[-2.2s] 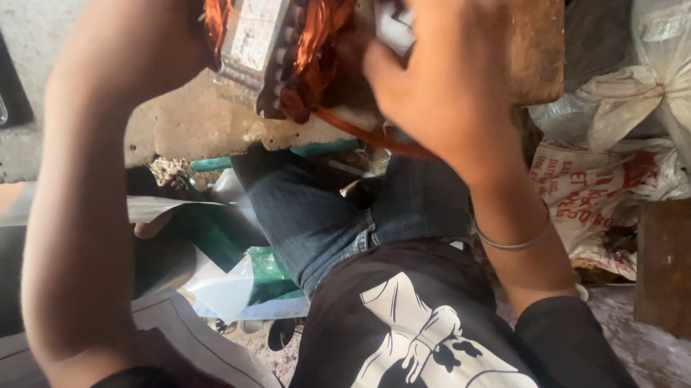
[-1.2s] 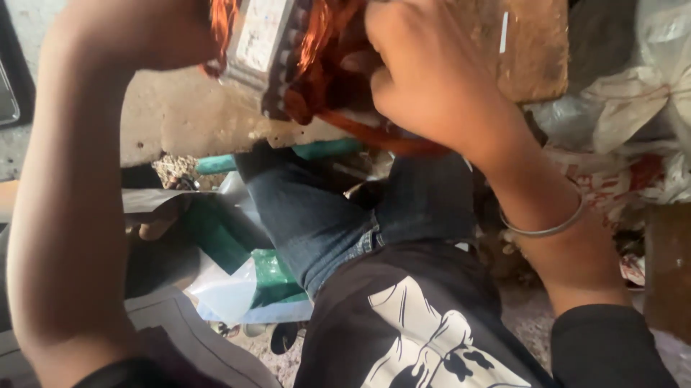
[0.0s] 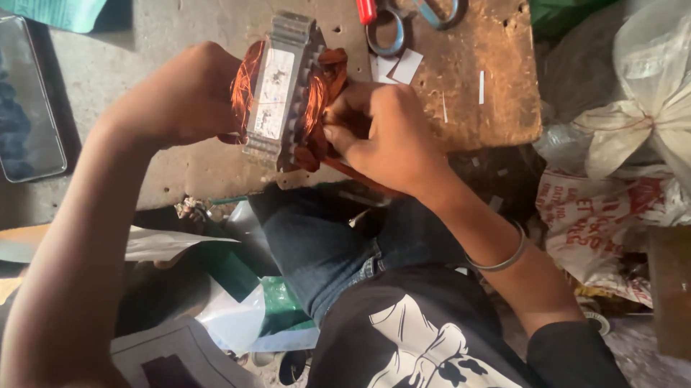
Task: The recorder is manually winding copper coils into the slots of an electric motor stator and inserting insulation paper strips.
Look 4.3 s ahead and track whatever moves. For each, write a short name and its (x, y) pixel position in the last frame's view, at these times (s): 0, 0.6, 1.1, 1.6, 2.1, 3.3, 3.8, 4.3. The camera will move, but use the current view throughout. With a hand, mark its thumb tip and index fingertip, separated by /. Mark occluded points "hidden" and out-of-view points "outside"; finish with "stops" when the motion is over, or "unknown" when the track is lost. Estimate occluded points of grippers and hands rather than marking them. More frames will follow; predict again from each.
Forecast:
motor stator with copper windings: (281, 93) (276, 101) (282, 103) (279, 105) (300, 113) (293, 110) (298, 102) (302, 103)
loose copper wire coil: (356, 175) (425, 168) (426, 178) (333, 179) (344, 227) (340, 232) (335, 219) (337, 220)
left hand: (256, 120)/(261, 107) (249, 129)/(248, 102) (250, 122)/(264, 93) (256, 122)/(267, 83) (278, 106)/(273, 85) (261, 111)/(262, 80) (259, 103)/(275, 72) (278, 112)/(284, 73)
right hand: (333, 133)/(336, 123) (327, 140)/(332, 127) (326, 149)/(335, 145) (331, 144)/(346, 144) (335, 167)/(342, 169) (337, 176)/(321, 161) (332, 174)/(321, 159) (337, 179)/(322, 163)

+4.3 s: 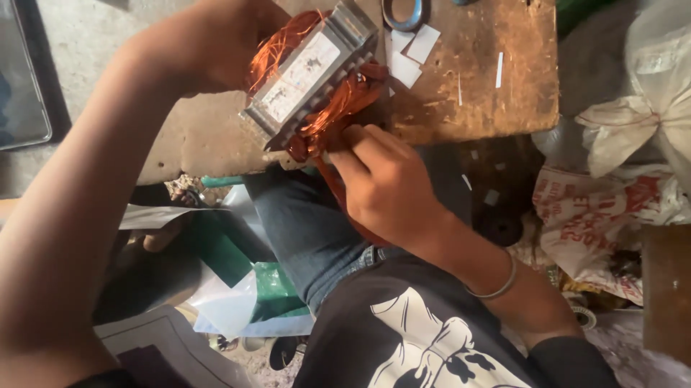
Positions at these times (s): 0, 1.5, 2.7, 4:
loose copper wire coil: (343, 203) (355, 216) stops
left hand: (281, 86)/(289, 44) (234, 48)/(224, 59) (380, 200)/(367, 186) (244, 48)/(256, 30)
right hand: (345, 160)/(330, 142) (371, 151)/(357, 130) (449, 172)/(452, 171) (337, 126)/(343, 119)

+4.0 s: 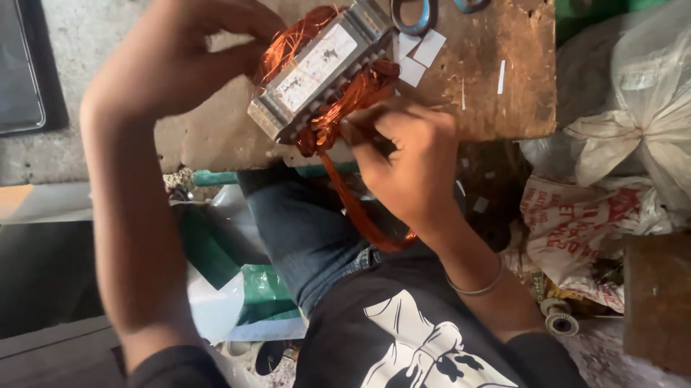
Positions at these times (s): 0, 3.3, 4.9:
left hand: (260, 40)/(273, 22) (277, 58)/(253, 54) unknown

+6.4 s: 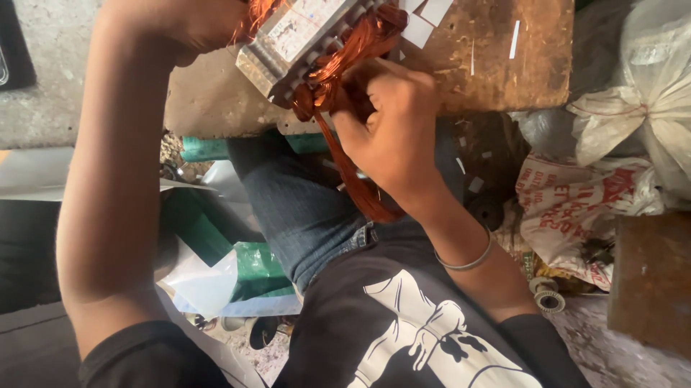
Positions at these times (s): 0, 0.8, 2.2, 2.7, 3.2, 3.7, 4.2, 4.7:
motor stator with copper windings: (311, 34) (319, 24) (305, 24) (289, 4) outside outside (256, 20) (277, 58)
loose copper wire coil: (354, 185) (361, 184) (369, 182) (389, 129) (356, 140) (389, 147) (412, 136) (452, 133)
left hand: (270, 13)/(239, 29) (300, 41)/(310, 15) outside outside outside outside outside (175, 68)/outside
right hand: (343, 96)/(351, 94) (347, 79)/(365, 83) (417, 160)/(411, 119) (448, 136)/(412, 93) (414, 130)/(404, 151) (458, 159)/(454, 183) (508, 206)/(466, 206) (591, 164)/(535, 186)

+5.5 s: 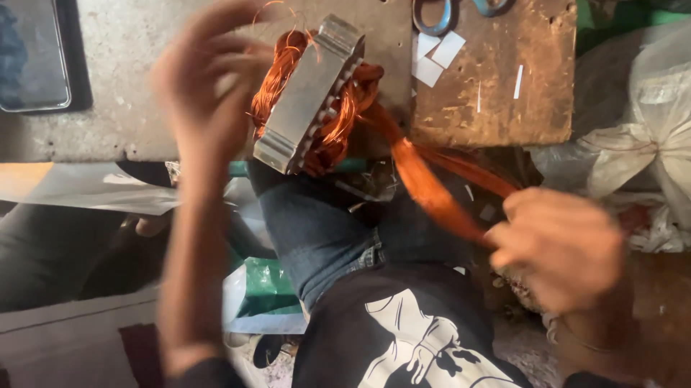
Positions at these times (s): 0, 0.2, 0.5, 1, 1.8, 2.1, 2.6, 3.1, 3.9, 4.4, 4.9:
motor stator with copper windings: (309, 95) (309, 95) (309, 95) (309, 95) (309, 95) (309, 95) (309, 95) (309, 95) (309, 95) (299, 109) (307, 100)
loose copper wire coil: (448, 183) (434, 187) (450, 190) (441, 177) (403, 180) (400, 182) (400, 183) (437, 204) (376, 179) (382, 178) (375, 119)
left hand: (255, 54)/(251, 15) (397, 208)/(386, 168) (440, 219)/(411, 204) (412, 201)/(390, 185) (338, 183)/(342, 158) (339, 167)/(335, 163) (328, 169)/(244, 178) (443, 252)/(428, 198) (381, 189)/(369, 171) (309, 169)/(243, 105) (285, 90)/(294, 89)
right hand: (487, 259)/(491, 233) (464, 277)/(468, 248) (523, 226)/(501, 213) (459, 203)/(457, 173) (457, 164)/(440, 167) (455, 167)/(437, 169) (462, 176)/(440, 168) (489, 254)/(464, 221) (395, 164)/(382, 142) (412, 184)/(412, 173) (386, 97)/(387, 104)

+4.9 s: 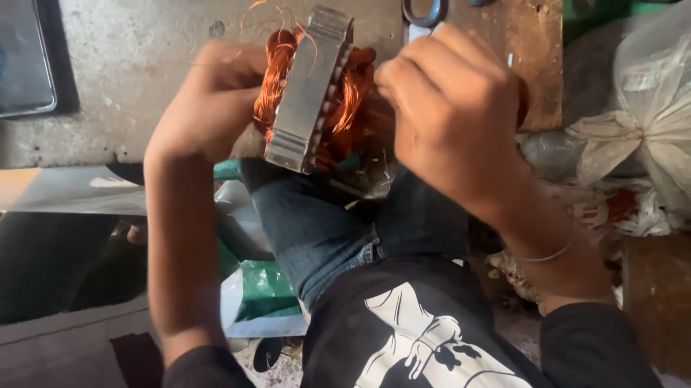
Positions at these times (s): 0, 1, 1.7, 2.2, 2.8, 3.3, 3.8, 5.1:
loose copper wire coil: (383, 102) (405, 82) (416, 84) (410, 111) (418, 101) (419, 108) (417, 108) (407, 108)
left hand: (290, 77)/(298, 76) (309, 90)/(306, 95) (297, 89)/(307, 80) (289, 75)/(275, 81) (304, 87)/(287, 80) (293, 110)/(295, 88) (311, 104)/(317, 74) (286, 92)/(288, 80)
right hand: (394, 80)/(396, 87) (392, 125)/(403, 83) (403, 132)/(413, 136) (367, 127)/(387, 138) (383, 118)/(384, 111) (374, 128)/(371, 111) (369, 131)/(379, 123) (360, 117)/(364, 113)

